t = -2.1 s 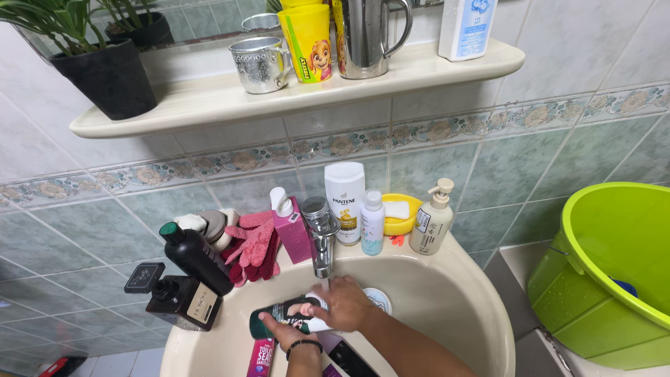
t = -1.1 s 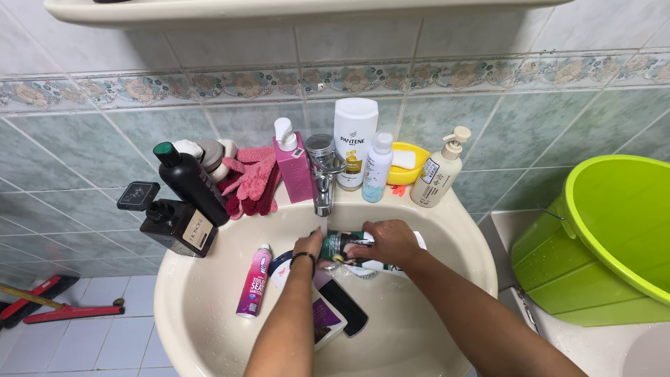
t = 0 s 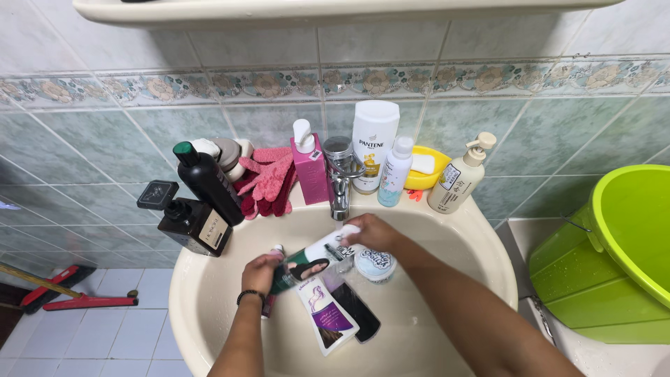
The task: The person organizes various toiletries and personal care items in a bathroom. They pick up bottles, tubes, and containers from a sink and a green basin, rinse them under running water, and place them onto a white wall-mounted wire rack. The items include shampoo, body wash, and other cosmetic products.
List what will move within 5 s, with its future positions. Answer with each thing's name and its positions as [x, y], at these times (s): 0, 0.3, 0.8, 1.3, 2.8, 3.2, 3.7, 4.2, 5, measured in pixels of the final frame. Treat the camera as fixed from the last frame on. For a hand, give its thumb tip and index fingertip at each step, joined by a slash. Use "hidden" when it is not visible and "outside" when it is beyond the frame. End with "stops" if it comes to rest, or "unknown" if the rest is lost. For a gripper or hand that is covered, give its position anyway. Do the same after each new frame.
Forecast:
green and white Cream Silk conditioner bottle: [312, 260] [315, 253] [281, 280] [318, 312] stops
light blue body polish tub with white lid: [375, 263] [375, 263] [362, 257] [337, 246] [317, 246] [322, 250] [303, 248] [274, 268] [292, 258]
white and purple shampoo bottle with dark blue cap: [326, 311] [326, 311] [326, 311] [326, 311] [326, 311] [326, 311] [326, 311] [321, 274] [345, 291]
left hand: [277, 256]/[283, 256] [322, 271]/[304, 243] [280, 261]/[253, 263] [314, 235]/[319, 240] [300, 246]/[304, 241] [304, 226]/[300, 247] [285, 225]/[281, 237] [258, 247]/[250, 249] [335, 235]/[331, 234]
right hand: [343, 245]/[343, 235] [317, 237]/[320, 235] [369, 249]/[377, 250] [351, 228]/[351, 240] [326, 228]/[333, 239] [333, 224]/[334, 227] [337, 276]/[344, 253] [329, 281]/[343, 253] [359, 278]/[359, 279]

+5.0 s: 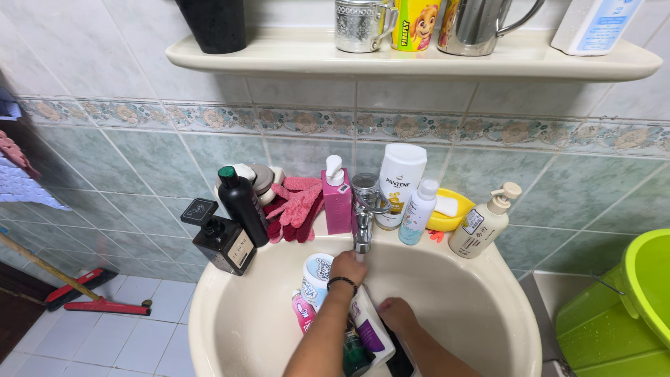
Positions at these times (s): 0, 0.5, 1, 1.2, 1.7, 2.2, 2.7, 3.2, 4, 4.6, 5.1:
white and purple shampoo bottle with dark blue cap: [367, 319] [378, 346] [378, 346] [378, 346] [378, 346] [378, 346] [378, 346] [378, 346] [378, 346] [378, 346] hidden
foot file with lilac handle and black pad: [398, 356] [359, 283] [367, 336] [401, 347] outside hidden hidden hidden outside outside outside
chrome faucet lever handle: [370, 197] [366, 193] [374, 204] [363, 209] stops
left hand: [360, 262]/[356, 261] [357, 221]/[358, 197] [381, 241]/[385, 213] [372, 253]/[378, 236] [410, 288]/[407, 277] [459, 306]/[453, 296] [417, 315]/[394, 282] [434, 288]/[417, 259] [409, 278]/[409, 258] [436, 283]/[436, 267] outside
right hand: [379, 310]/[380, 311] [368, 272]/[365, 264] [395, 295]/[388, 286] [417, 285]/[415, 278] [429, 285]/[428, 278] [465, 286]/[491, 273] [505, 324]/[529, 300] [518, 299]/[544, 282] [473, 283]/[497, 272] [500, 270]/[521, 267] outside

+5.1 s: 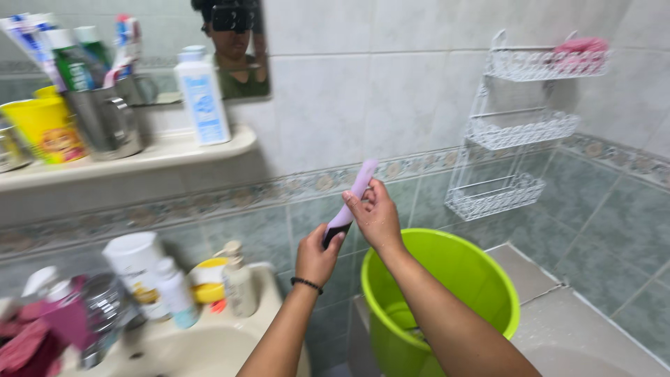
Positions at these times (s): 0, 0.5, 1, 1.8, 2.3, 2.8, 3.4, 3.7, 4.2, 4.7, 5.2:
foot file with lilac handle and black pad: [350, 204] [454, 157] [519, 167] [512, 173] [509, 172] [501, 173] [482, 195] [482, 194] [485, 195] [478, 196] [475, 195]
left hand: [341, 234]/[332, 233] [436, 200]/[423, 180] [414, 198]/[410, 190] [466, 188]/[463, 182] [478, 195]/[478, 185] [473, 200]/[471, 191] [476, 209]/[471, 207] [477, 208]/[471, 207] [483, 202]/[474, 195] [461, 200]/[457, 194] [459, 210]/[456, 201]
right hand: [346, 196]/[357, 182] [445, 169]/[455, 164] [521, 169]/[535, 167] [515, 172]/[520, 174] [508, 170]/[507, 173] [501, 174]/[505, 182] [492, 190]/[496, 193] [497, 190]/[512, 185] [494, 187]/[496, 185] [480, 203]/[477, 196] [475, 214]/[464, 199]

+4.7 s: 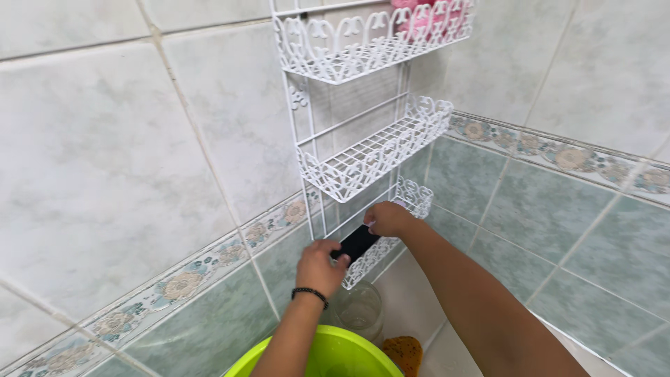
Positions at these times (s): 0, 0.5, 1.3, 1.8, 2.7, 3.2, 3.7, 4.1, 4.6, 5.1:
foot file with lilac handle and black pad: [368, 234] [364, 228] [380, 242] [388, 260] stops
left hand: [345, 258]/[337, 247] [346, 272]/[338, 258] [349, 278]/[345, 267] [351, 258]/[333, 230] outside unknown
right hand: [375, 233]/[369, 221] [373, 249]/[355, 226] [379, 233]/[384, 234] [371, 216]/[370, 215] outside outside outside unknown

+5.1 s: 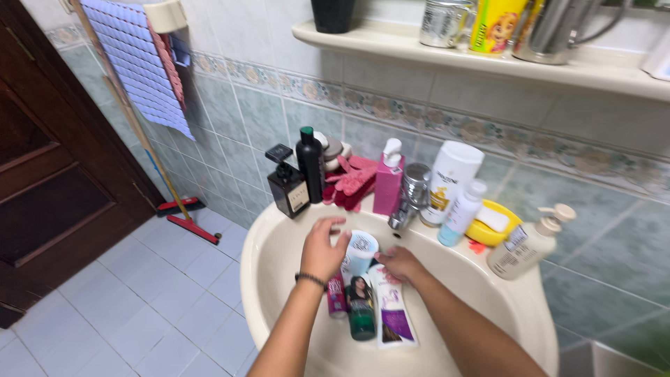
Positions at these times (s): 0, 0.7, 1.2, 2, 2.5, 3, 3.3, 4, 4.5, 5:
light blue body polish tub with white lid: [359, 252] [341, 236] [364, 216] [510, 252] outside outside hidden hidden hidden outside
left hand: [349, 234]/[343, 221] [288, 249]/[292, 252] [316, 224]/[336, 220] [494, 218]/[472, 232] [634, 201]/[602, 231] outside outside outside outside outside
right hand: [377, 256]/[386, 255] [347, 265]/[347, 254] [367, 254]/[372, 241] [494, 206]/[529, 233] outside outside unknown

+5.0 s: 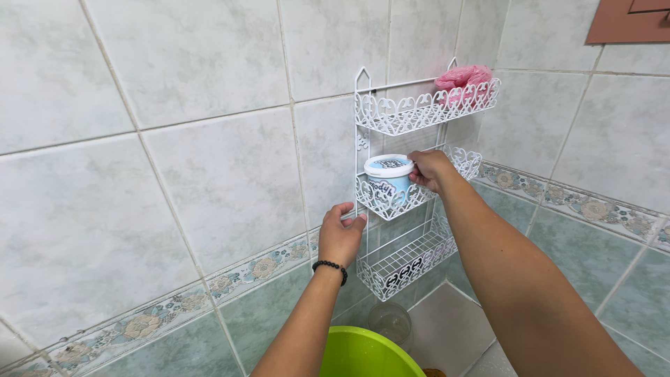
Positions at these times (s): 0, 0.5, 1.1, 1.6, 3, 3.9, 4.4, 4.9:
white and aqua baby wash bottle with rabbit picture: outside outside outside hidden outside [236, 258] [425, 11] [408, 51]
left hand: [363, 218]/[351, 207] [360, 219]/[349, 210] [204, 294]/[194, 278] outside outside outside/[221, 335] [329, 299]/[319, 277] [377, 133]/[362, 114]
right hand: [410, 155]/[410, 161] [418, 147]/[423, 159] [263, 248]/[265, 249] outside outside [212, 314]/[238, 278] [404, 52]/[436, 26] [397, 78]/[418, 53]

